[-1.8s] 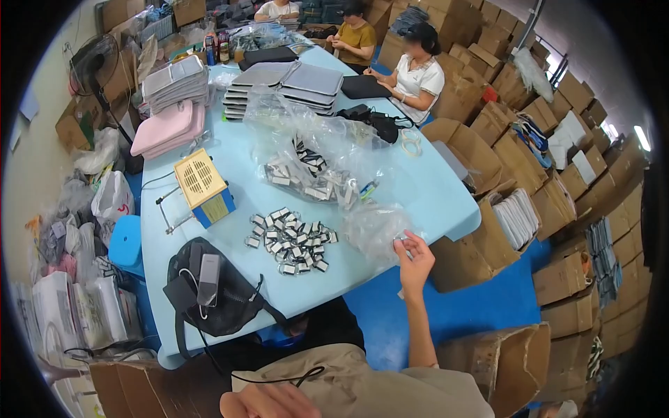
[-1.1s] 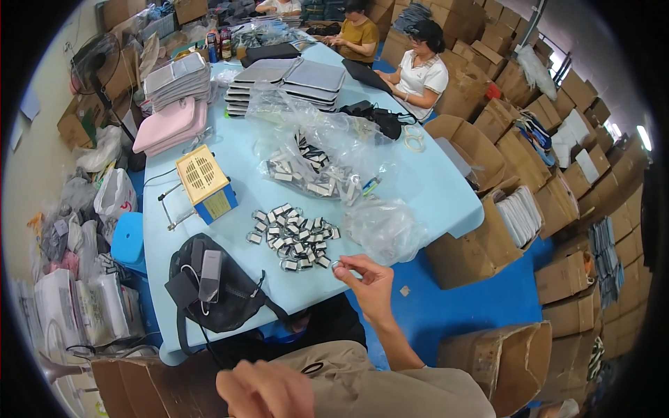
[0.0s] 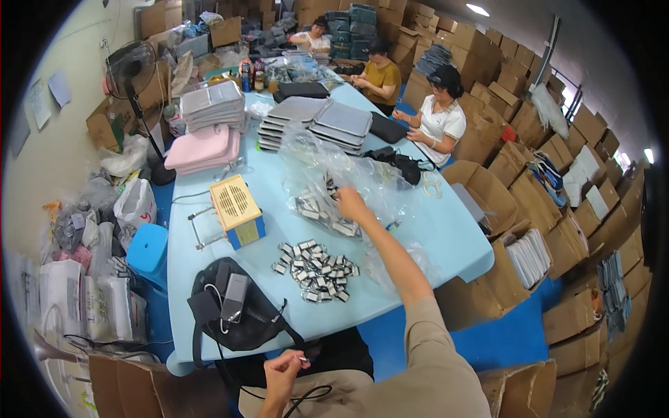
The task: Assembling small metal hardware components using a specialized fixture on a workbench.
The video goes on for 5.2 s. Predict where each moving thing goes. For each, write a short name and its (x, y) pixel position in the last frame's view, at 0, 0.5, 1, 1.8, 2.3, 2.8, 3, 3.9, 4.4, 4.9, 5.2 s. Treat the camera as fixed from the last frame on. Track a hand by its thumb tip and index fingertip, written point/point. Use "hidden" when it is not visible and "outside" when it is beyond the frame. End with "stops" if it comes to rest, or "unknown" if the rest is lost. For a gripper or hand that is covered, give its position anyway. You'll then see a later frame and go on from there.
small metal ring: (303, 359) (275, 364) (286, 363) (273, 331) (271, 341) (269, 346) (268, 344) (268, 348) hidden hidden hidden
black strap with white label: hidden hidden (337, 200) (278, 321) (276, 345) (277, 342) (273, 342) (274, 346) (214, 287) (190, 245) (194, 244)
left hand: (298, 357)/(303, 354) (268, 364)/(270, 356) (280, 360)/(282, 355) (270, 334)/(267, 320) (273, 346)/(269, 337) (279, 347)/(276, 335) (279, 345)/(270, 331) (277, 349)/(274, 341) (217, 291)/(213, 284) (187, 241)/(186, 242) (191, 240)/(189, 241)
right hand: (339, 202)/(337, 199) (335, 211)/(335, 208) (339, 205)/(343, 201) (283, 314)/(287, 310) (281, 338)/(283, 334) (283, 342)/(283, 338) (282, 345)/(279, 337) (284, 346)/(281, 341) (295, 342)/(292, 340) (303, 349)/(300, 349) (300, 348)/(298, 348)

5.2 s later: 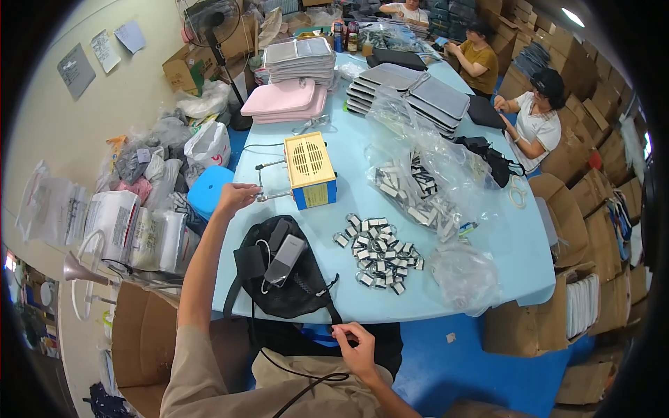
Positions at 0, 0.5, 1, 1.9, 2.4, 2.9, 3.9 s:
small metal ring: hidden hidden hidden hidden (257, 260) (267, 275) (289, 305)
black strap with white label: (260, 192) (260, 192) (259, 194) (242, 221) (267, 263) (281, 274) (298, 306)
left hand: (258, 189)/(256, 188) (257, 189)/(256, 189) (257, 189)/(256, 189) (243, 225)/(240, 215) (265, 264)/(262, 250) (277, 279)/(275, 266) (298, 308)/(292, 299)
right hand: (337, 329)/(335, 327) (336, 330)/(334, 328) (336, 330)/(334, 328) (322, 326)/(319, 323) (284, 288)/(289, 271) (283, 286)/(294, 271) (304, 312)/(317, 302)

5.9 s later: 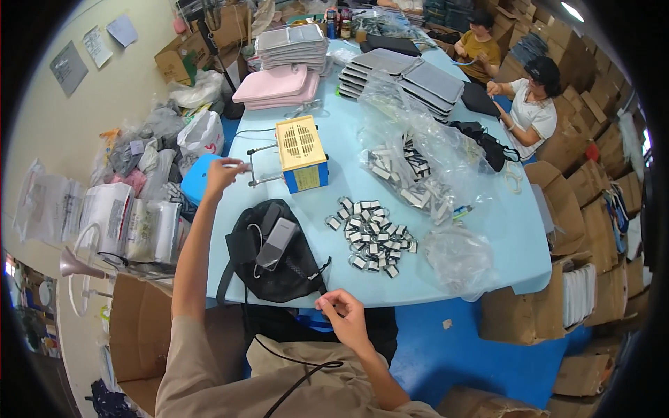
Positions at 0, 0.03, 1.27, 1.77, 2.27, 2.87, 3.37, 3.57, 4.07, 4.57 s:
black strap with white label: (247, 167) (246, 162) (336, 235) (243, 170) (245, 171) (309, 194) (359, 220) (359, 220) hidden hidden
left hand: (243, 167)/(239, 166) (243, 161)/(241, 161) (318, 233)/(318, 227) (237, 165)/(236, 163) (240, 169)/(237, 167) (292, 192)/(292, 185) (329, 233)/(328, 222) (346, 229)/(344, 223) (401, 171)/(405, 170) (412, 168)/(409, 164)
right hand: (321, 302)/(319, 300) (321, 302)/(319, 301) (364, 308)/(367, 309) (358, 321)/(362, 323) unknown

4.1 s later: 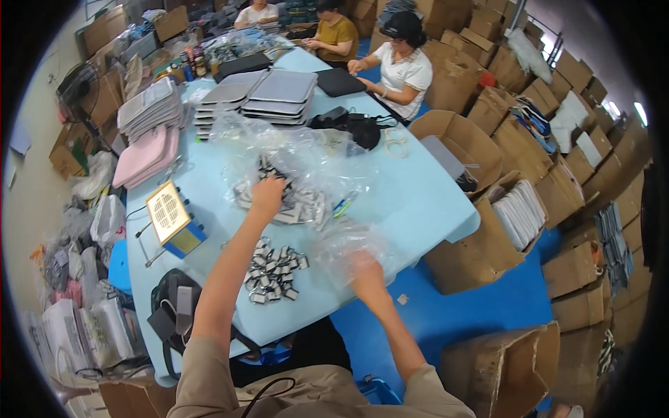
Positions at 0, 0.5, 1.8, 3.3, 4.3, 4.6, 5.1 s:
black strap with white label: hidden (269, 184) (256, 354) (260, 358) (257, 355) (242, 350) (140, 250)
left hand: (275, 190)/(279, 187) (276, 187)/(272, 184) (251, 352)/(251, 345) (257, 361)/(247, 354) (259, 360)/(256, 351) (239, 352)/(238, 343) (139, 250)/(136, 249)
right hand: (351, 265)/(346, 255) (343, 258)/(341, 246) (265, 354)/(264, 352) (265, 361)/(262, 354) (264, 358)/(261, 348) (277, 353)/(278, 342) (285, 350)/(285, 347)

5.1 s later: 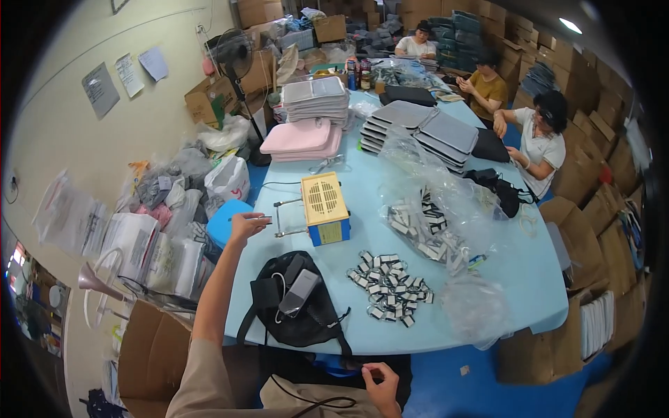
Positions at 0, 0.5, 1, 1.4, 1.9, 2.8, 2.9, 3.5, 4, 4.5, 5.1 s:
black strap with white label: (269, 218) (278, 220) (278, 221) (276, 219) (276, 220) (255, 249) (255, 257) (270, 291) (283, 311) (298, 314) (308, 326)
small metal ring: hidden hidden hidden hidden hidden hidden hidden (259, 290) (272, 310) (289, 316) hidden
left hand: (268, 218)/(264, 216) (277, 219)/(274, 217) (275, 220)/(273, 218) (275, 219)/(273, 217) (275, 219)/(274, 217) (252, 252)/(249, 243) (254, 260)/(251, 251) (269, 295)/(264, 282) (282, 315)/(277, 304) (293, 320)/(295, 315) (306, 330)/(307, 325)
right hand: (365, 368)/(366, 366) (366, 370)/(367, 368) (365, 371)/(366, 369) (365, 369)/(366, 368) (340, 401)/(341, 388) (344, 365)/(343, 361) (339, 363)/(337, 358) (303, 328)/(303, 320) (293, 319)/(298, 303) (302, 326)/(307, 313) (313, 334)/(318, 323)

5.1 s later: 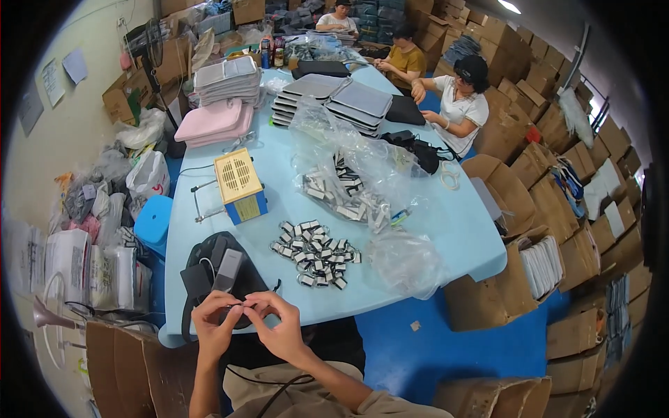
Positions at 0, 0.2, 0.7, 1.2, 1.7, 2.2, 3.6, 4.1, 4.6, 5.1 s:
black strap with white label: (239, 303) (260, 308) (283, 257) hidden hidden hidden hidden hidden hidden hidden
black strap with white label: hidden hidden hidden hidden hidden (346, 186) (284, 326) (287, 323) (280, 323) (279, 327)
small metal ring: hidden hidden hidden hidden hidden (408, 270) (280, 329) (278, 323) (272, 323) (271, 328)
left hand: (239, 308)/(239, 303) (256, 314)/(255, 308) (280, 265)/(280, 253) (320, 232)/(320, 229) (343, 192)/(342, 185) (346, 190)/(343, 185) (274, 328)/(273, 322) (284, 330)/(276, 313) (275, 327)/(273, 316) (273, 330)/(273, 321)
right hand: (247, 310)/(248, 298) (263, 316)/(266, 304) (375, 315)/(380, 312) (394, 268)/(393, 257) (379, 262)/(382, 255) (409, 270)/(404, 268) (285, 334)/(283, 320) (287, 328)/(286, 319) (287, 325)/(284, 318) (282, 329)/(283, 322)

